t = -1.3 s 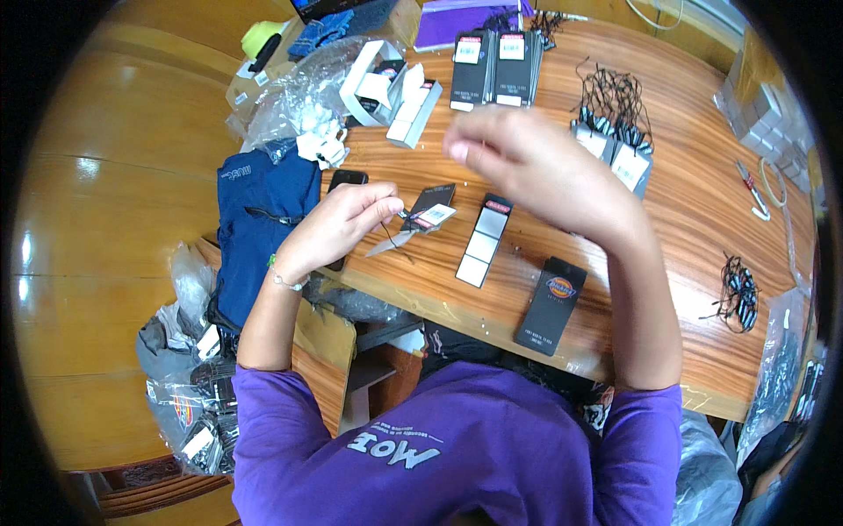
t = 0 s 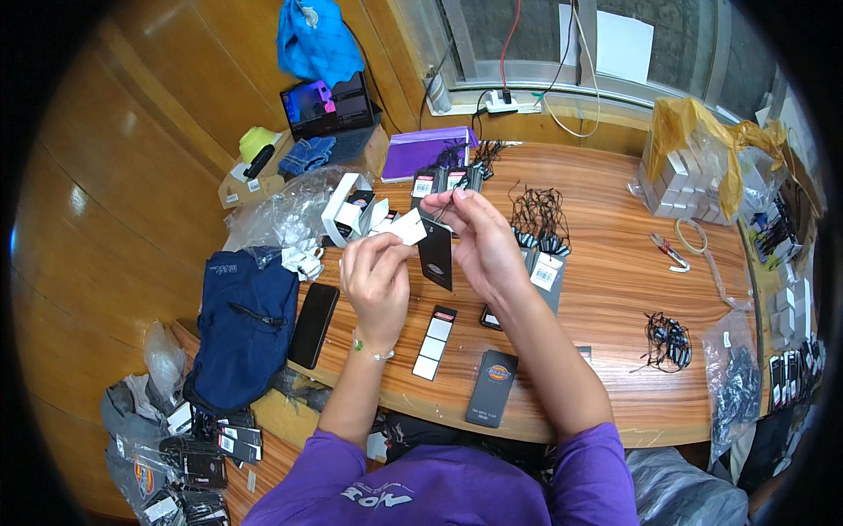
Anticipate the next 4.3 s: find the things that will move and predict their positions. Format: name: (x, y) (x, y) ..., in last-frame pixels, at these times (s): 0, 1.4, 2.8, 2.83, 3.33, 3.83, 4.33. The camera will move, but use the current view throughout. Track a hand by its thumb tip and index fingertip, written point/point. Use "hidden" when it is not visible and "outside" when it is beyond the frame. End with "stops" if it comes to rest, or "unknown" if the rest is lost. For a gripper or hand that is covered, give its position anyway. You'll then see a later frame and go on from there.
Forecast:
black hang tag bundle with cord: (432, 247) (538, 291) stops
black Dickies hang tag: (491, 387) (491, 387) (491, 387) (495, 391) (488, 381) (496, 378) (466, 370)
small barcode tag: hidden (575, 364) (575, 364) (575, 367) (557, 379) (501, 383) (461, 365)
left hand: (406, 252)/(407, 244) (541, 280)/(543, 256) (486, 407)/(498, 352) (486, 407)/(499, 352) (483, 375)/(486, 355) (480, 377)/(477, 347) (448, 360)/(442, 331)
right hand: (461, 192)/(441, 197) (600, 151)/(592, 146) (584, 355)/(586, 330) (586, 363)/(590, 337) (563, 372)/(571, 363) (510, 380)/(524, 364) outside

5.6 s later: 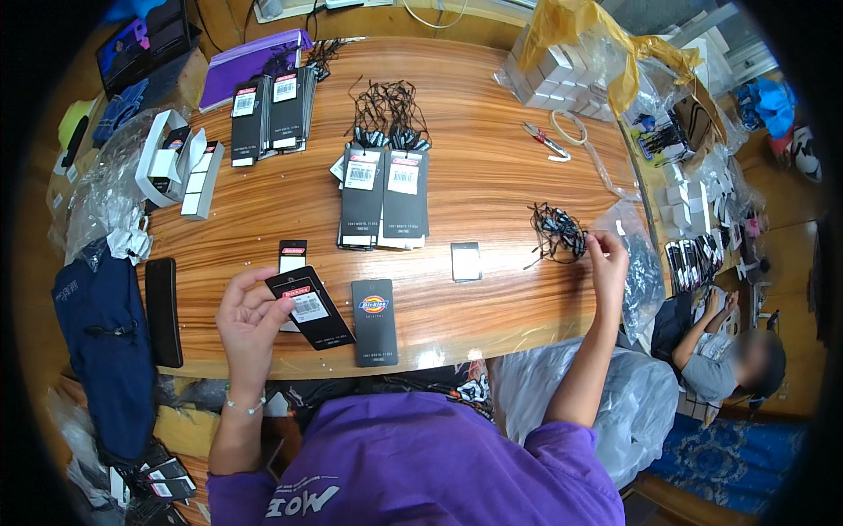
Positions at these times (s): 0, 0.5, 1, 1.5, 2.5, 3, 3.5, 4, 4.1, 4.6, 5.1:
black Dickies hang tag: (311, 308) (340, 292) (272, 260) (255, 255) (268, 293) (259, 292) (225, 230) (212, 238) (211, 240) (211, 221) (214, 230)
small barcode tag: (304, 304) (337, 293) (265, 262) (251, 255) (266, 296) (258, 295) (224, 227) (210, 228) (208, 231) (207, 224) (209, 234)
black cord with plastic seal: (578, 235) (564, 176) (259, 191) (280, 174) (325, 130) (337, 141) hidden hidden hidden (258, 264) (229, 238)
left hand: (288, 302)/(271, 268) (320, 294)/(312, 259) (270, 256)/(264, 233) (252, 249)/(250, 225) (268, 289)/(272, 269) (261, 283)/(266, 265) (222, 227)/(215, 205) (210, 226)/(202, 212) (208, 228)/(202, 217) (216, 243)/(207, 237) (214, 253)/(204, 243)
right hand: (589, 236)/(590, 238) (574, 170)/(562, 151) (264, 175)/(261, 161) (270, 165)/(266, 156) (369, 52)/(341, 65) (437, 32)/(416, 34) (346, 61)/(341, 67) (235, 214)/(238, 205) (234, 220)/(235, 208) (234, 219)/(240, 215) (222, 227)/(224, 207)

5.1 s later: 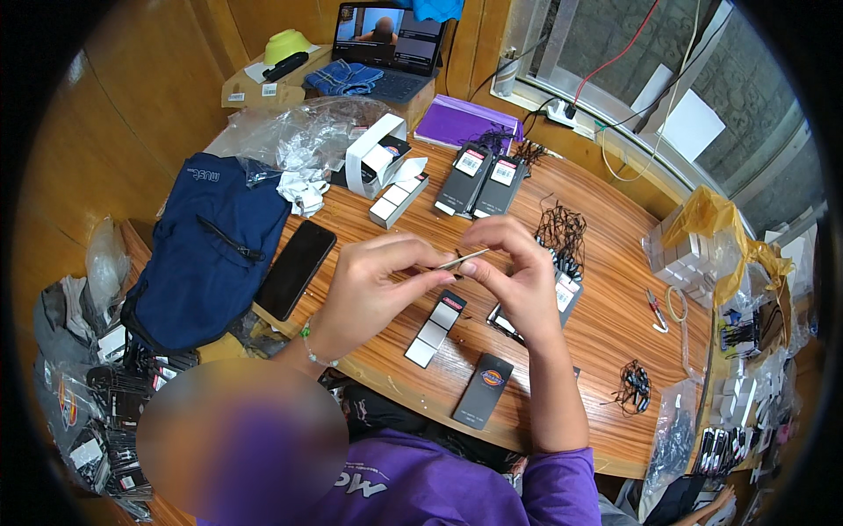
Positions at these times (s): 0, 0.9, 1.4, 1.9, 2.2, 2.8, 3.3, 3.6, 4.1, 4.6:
black Dickies hang tag: (458, 260) (479, 303) (581, 289) (483, 334) (467, 331) (440, 325) (429, 295) (484, 287) (489, 302) (453, 297)
small barcode tag: (458, 262) (480, 298) (577, 283) hidden hidden hidden hidden (483, 286) hidden hidden
black cord with plastic seal: (458, 272) (522, 263) (561, 305) hidden hidden hidden (467, 260) (487, 292) (504, 268) (440, 255)
narrow tag with white panels: (435, 329) (435, 329) (433, 326) (448, 279) (439, 282) (436, 280) (412, 234) (475, 277) (480, 277) hidden
left hand: (447, 276)/(445, 263) (460, 296)/(472, 274) (437, 325)/(455, 288) (440, 252)/(433, 238) (444, 271)/(441, 251) (446, 274)/(446, 259) (435, 273)/(448, 263) (445, 279)/(455, 272) (466, 283)/(465, 264) (437, 264)/(439, 242)
right hand: (461, 262)/(466, 247) (577, 222)/(566, 219) (634, 263)/(634, 230) (481, 267)/(487, 246) (475, 263)/(484, 247) (467, 263)/(476, 253) (495, 236)/(485, 238) (590, 221)/(582, 219) (573, 226)/(562, 221) (474, 268)/(482, 252)

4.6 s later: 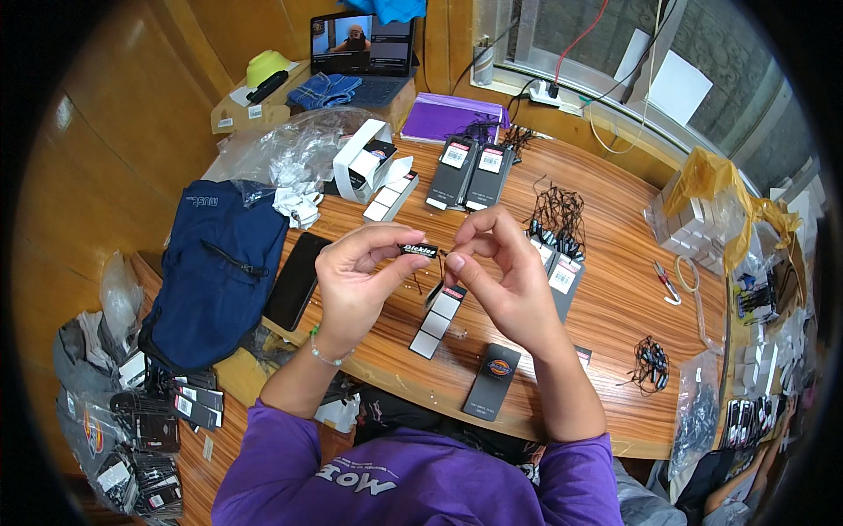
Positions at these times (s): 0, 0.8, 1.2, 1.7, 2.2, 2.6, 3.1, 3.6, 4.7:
black Dickies hang tag: (436, 289) (447, 311) (440, 309) (440, 331) (429, 282) (480, 259) (525, 263) (556, 275) (525, 276)
black cord with plastic seal: (419, 250) (435, 276) (436, 273) (433, 274) (459, 207) (509, 187) (533, 176) (562, 169) (593, 196)
narrow tag with white panels: hidden hidden hidden hidden (436, 285) (479, 256) (532, 257) hidden hidden
left hand: (419, 260)/(417, 238) (426, 283)/(430, 263) (428, 282)/(429, 260) (431, 286)/(430, 266) (434, 253)/(403, 200) (487, 266)/(462, 214) (514, 258)/(509, 216) (560, 262)/(554, 234) (521, 261)/(532, 236)
right hand: (453, 258)/(460, 242) (451, 278)/(456, 257) (446, 265)/(441, 242) (448, 265)/(431, 239) (460, 216)/(443, 254) (501, 200)/(468, 225) (529, 193)/(499, 185) (558, 181)/(527, 179) (621, 155)/(601, 162)

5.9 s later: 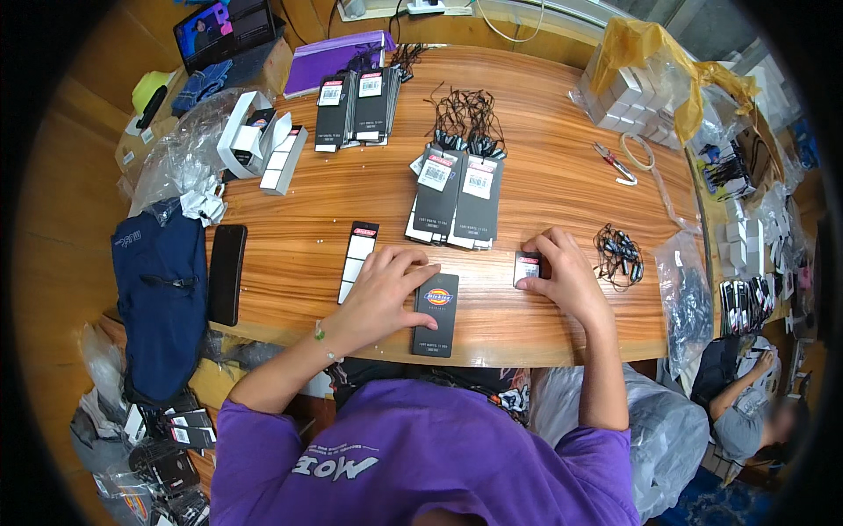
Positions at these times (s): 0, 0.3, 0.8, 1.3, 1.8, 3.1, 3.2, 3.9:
black Dickies hang tag: (435, 313) (428, 314) (439, 314) (413, 297) (419, 291) (328, 270) (326, 270) (290, 196)
small barcode tag: (527, 270) (534, 262) (448, 304) (409, 284) (420, 289) (312, 262) (310, 262) (272, 192)
black cord with plastic seal: hidden hidden hidden (626, 266) (665, 240) (317, 211) (317, 212) (320, 156)
left hand: (431, 325)/(438, 267) (421, 306)/(428, 274) (422, 310)/(425, 279) (393, 285)/(395, 252) (402, 284)/(410, 275) (327, 251)/(344, 226) (325, 249)/(342, 224) (291, 192)/(285, 161)
right hand: (530, 278)/(537, 251) (532, 272)/(542, 252) (451, 304)/(461, 279) (626, 269)/(634, 270) (670, 242)/(671, 238) (369, 120)/(344, 110) (369, 119)/(347, 109) (322, 162)/(330, 170)

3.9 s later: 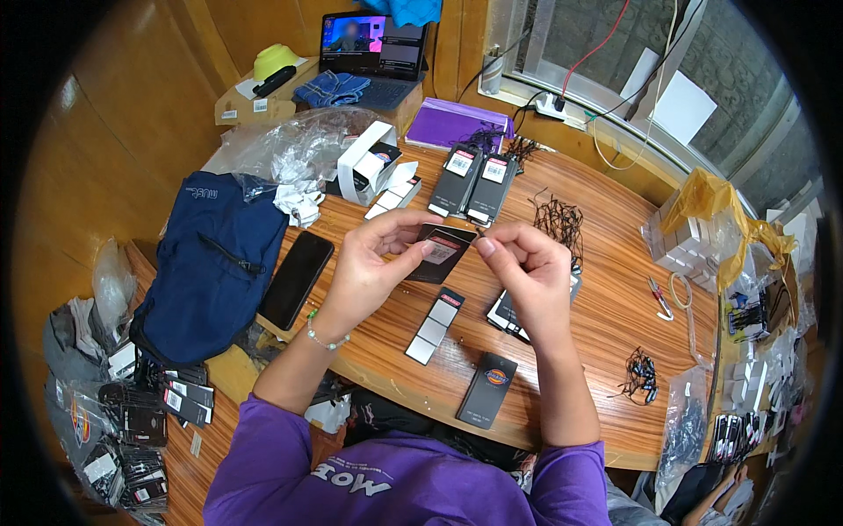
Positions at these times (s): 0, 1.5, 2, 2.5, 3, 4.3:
black Dickies hang tag: (437, 254) (444, 259) (444, 262) (454, 248) (450, 249) (523, 276)
black cord with plastic seal: (479, 234) hidden hidden hidden (436, 276) (593, 253)
left hand: (433, 249)/(438, 220) (439, 254)/(440, 221) (441, 259)/(445, 230) (444, 265)/(450, 238) (440, 263)/(448, 239) (434, 320)/(454, 284)
right hand: (483, 241)/(481, 248) (462, 254)/(467, 256) (464, 253)/(468, 257) (459, 255)/(463, 258) (455, 256)/(463, 247) (635, 235)/(616, 224)

